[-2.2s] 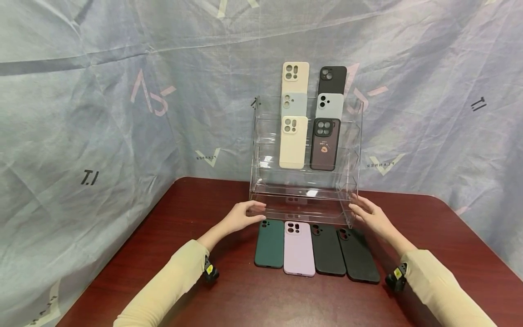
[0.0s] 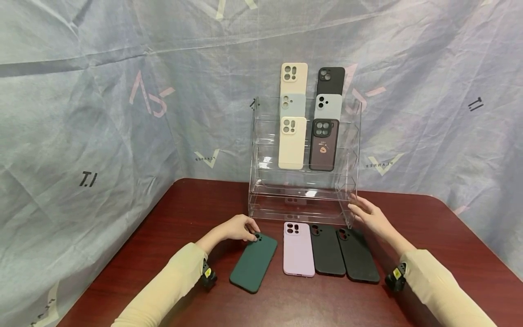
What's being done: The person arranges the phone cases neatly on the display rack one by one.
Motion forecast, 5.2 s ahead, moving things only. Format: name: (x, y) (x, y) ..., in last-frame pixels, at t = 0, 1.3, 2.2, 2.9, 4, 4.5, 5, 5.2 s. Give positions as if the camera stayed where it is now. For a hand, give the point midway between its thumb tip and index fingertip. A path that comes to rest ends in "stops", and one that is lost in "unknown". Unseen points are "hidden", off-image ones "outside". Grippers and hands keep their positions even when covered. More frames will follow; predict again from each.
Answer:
dark green phone case: (254, 262) (266, 233) (287, 206) (300, 178) (320, 164) (323, 172) stops
left hand: (260, 237) (264, 207) (284, 181) (295, 155) (315, 143) (320, 151) (312, 154) (308, 160)

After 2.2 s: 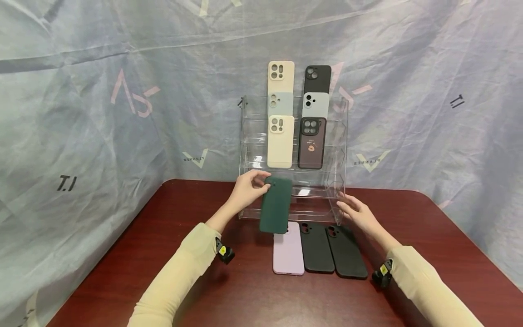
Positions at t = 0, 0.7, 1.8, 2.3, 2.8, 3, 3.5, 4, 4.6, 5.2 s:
dark green phone case: (276, 205) (289, 177) (309, 163) (312, 170) stops
left hand: (272, 180) (283, 154) (303, 142) (308, 150) (300, 152) (296, 158) (286, 167) (280, 182) (279, 207) (284, 226)

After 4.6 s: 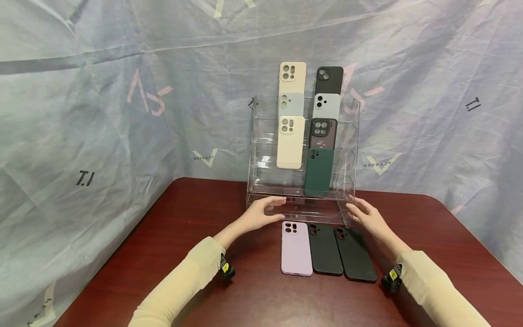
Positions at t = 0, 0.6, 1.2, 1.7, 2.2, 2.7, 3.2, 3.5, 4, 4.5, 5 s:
lilac phone case: (296, 248) (296, 248) (289, 256) (282, 260) (280, 262) (278, 259) (271, 239) (270, 228) (267, 210) (269, 189) (276, 170)
left hand: (288, 208) (292, 226) (287, 233) (283, 229) (280, 236) (276, 233) (271, 213) (267, 203) (262, 185) (262, 165) (268, 147)

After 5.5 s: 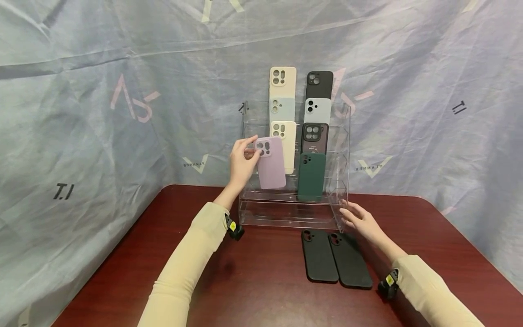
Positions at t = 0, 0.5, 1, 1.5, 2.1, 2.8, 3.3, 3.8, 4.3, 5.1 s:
lilac phone case: (270, 163) (279, 171) stops
black phone case: (350, 261) (350, 261) (350, 261) (350, 261) (350, 261) (350, 261) (350, 260) (353, 254) (353, 241) (323, 215)
left hand: (262, 143) (273, 150) (272, 155) (258, 162) (242, 180) (245, 196) stops
right hand: (346, 205) (346, 205) (345, 205) (345, 205) (348, 208) (351, 236) (352, 244) (355, 232) (364, 213) (339, 191)

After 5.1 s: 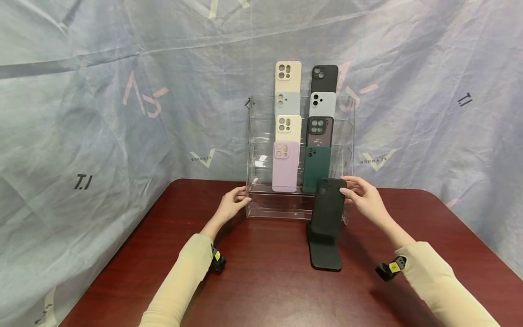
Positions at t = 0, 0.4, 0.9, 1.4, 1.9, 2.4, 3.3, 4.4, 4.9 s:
black phone case: (328, 207) (314, 198) (302, 190) (290, 189) stops
right hand: (344, 184) (330, 176) (315, 169) (303, 172) (303, 174) (319, 185) (330, 218) (332, 229) (331, 239)

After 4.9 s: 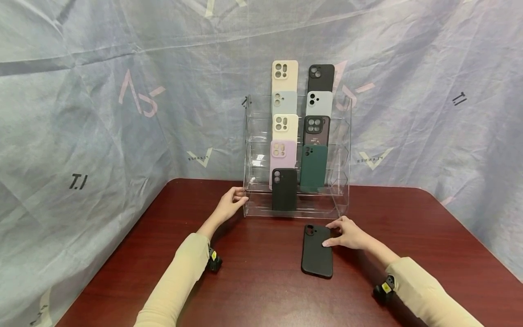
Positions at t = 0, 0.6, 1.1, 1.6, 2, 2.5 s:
black phone case: (317, 251) (318, 241) (324, 220) (324, 187) (316, 191) (314, 191)
right hand: (327, 237) (331, 220) (337, 197) (339, 169) (331, 172) (331, 172)

